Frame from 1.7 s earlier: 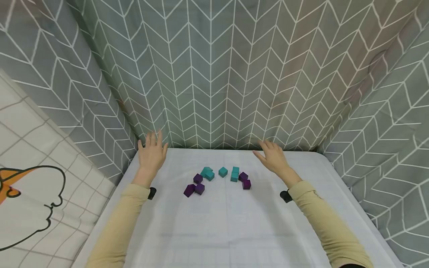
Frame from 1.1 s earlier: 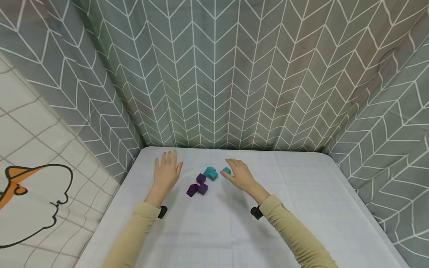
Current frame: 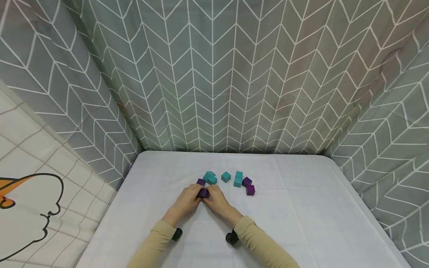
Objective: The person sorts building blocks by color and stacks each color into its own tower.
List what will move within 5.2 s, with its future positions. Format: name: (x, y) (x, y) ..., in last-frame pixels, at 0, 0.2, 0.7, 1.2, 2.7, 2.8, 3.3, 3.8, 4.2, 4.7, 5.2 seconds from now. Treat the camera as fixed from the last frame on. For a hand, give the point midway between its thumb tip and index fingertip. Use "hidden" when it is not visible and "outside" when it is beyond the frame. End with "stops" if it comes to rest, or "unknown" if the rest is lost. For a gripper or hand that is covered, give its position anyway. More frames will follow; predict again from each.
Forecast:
purple cube: (203, 194) (204, 193) (204, 193) (198, 176) (194, 204) stops
left hand: (201, 194) (202, 194) (202, 194) (195, 180) (192, 208) stops
right hand: (201, 196) (202, 195) (202, 195) (196, 180) (192, 209) (192, 209) (192, 209) (191, 206) (197, 190) (240, 179) (251, 191)

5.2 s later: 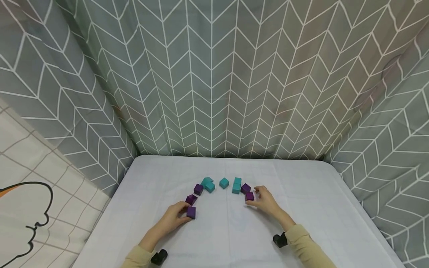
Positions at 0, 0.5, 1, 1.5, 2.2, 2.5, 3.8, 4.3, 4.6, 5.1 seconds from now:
purple cube: (249, 197) (249, 197) (249, 197) (248, 197) (247, 189) (239, 180) (201, 216) (199, 214) stops
right hand: (249, 197) (248, 200) (248, 201) (248, 201) (246, 193) (237, 184) (199, 221) (197, 220) stops

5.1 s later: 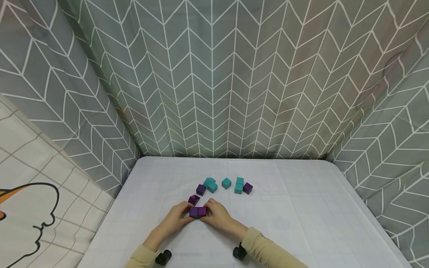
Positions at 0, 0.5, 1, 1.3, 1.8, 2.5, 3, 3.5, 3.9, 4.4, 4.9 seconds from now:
purple cube: (247, 188) (247, 188) (247, 188) (247, 188) (248, 187) (248, 188) (249, 185) (245, 169) (227, 173) (210, 183) (195, 205)
right hand: (199, 217) (198, 216) (211, 186) (234, 179) (245, 188) (247, 194) (249, 189) (244, 174) (225, 178) (208, 187) (193, 210)

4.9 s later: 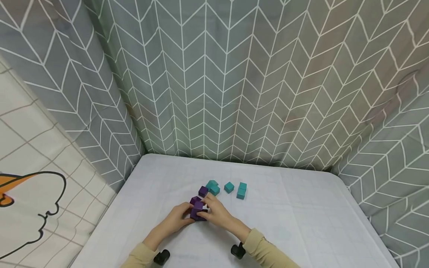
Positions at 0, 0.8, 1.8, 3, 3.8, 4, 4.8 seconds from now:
right hand: (197, 211) (194, 214) (193, 195) (201, 192) (204, 196) (204, 195) (205, 190)

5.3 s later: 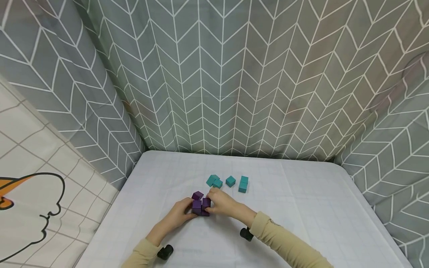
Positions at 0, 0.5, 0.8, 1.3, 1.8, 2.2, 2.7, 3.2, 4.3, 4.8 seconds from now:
purple triangular block: (197, 196) (197, 196) (197, 196) (197, 196) (197, 196) (197, 196) (197, 196) (197, 196) (199, 195) (202, 178)
right hand: (205, 208) (204, 211) (204, 211) (204, 212) (203, 212) (195, 198) (199, 187) (194, 194) (197, 197) (200, 180)

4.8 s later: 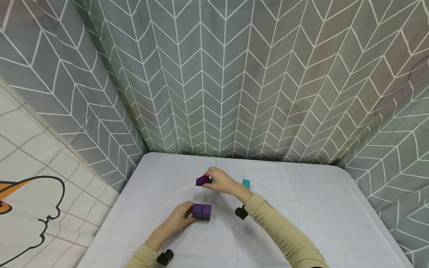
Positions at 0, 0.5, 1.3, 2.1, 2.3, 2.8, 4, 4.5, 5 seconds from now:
purple triangular block: (203, 181) (203, 188) (201, 205) stops
teal cube: (220, 186) (220, 186) (220, 186) (220, 186) (220, 186) (220, 186) (220, 186) (220, 186) (221, 173)
left hand: (195, 217) (195, 217) (195, 216) (195, 216) (195, 217) (186, 213) (218, 185) (218, 190) (219, 176)
right hand: (201, 183) (201, 192) (198, 209) (199, 211) (199, 211) (204, 197) (220, 187) (220, 191) (220, 178)

